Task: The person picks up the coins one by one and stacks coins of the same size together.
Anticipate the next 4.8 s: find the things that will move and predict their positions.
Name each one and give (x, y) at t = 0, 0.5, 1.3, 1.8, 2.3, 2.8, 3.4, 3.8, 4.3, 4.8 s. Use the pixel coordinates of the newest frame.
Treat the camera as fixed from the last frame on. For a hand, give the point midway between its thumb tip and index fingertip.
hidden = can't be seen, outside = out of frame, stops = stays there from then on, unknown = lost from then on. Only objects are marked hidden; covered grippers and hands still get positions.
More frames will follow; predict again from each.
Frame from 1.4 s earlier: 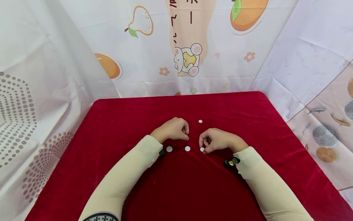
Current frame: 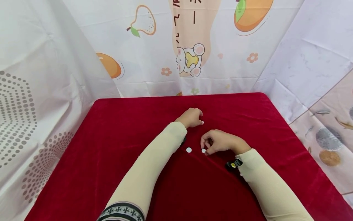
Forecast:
small silver coin: (202, 122) (202, 122) (203, 122) (205, 123) (201, 121) (196, 125) (197, 130) (198, 135) (199, 141) (201, 146)
left hand: (202, 120) (201, 123) (201, 124) (203, 125) (198, 124) (194, 126) (195, 132) (196, 137) (197, 143) (199, 148)

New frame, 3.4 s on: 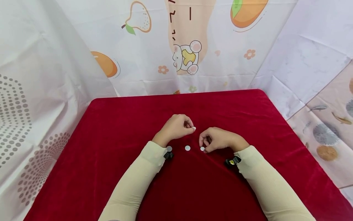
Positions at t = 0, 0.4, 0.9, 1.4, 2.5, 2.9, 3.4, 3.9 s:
small silver coin: (195, 128) (196, 133) (197, 139) (199, 144) (202, 147) stops
left hand: (193, 130) (194, 135) (195, 141) (197, 146) (200, 150) stops

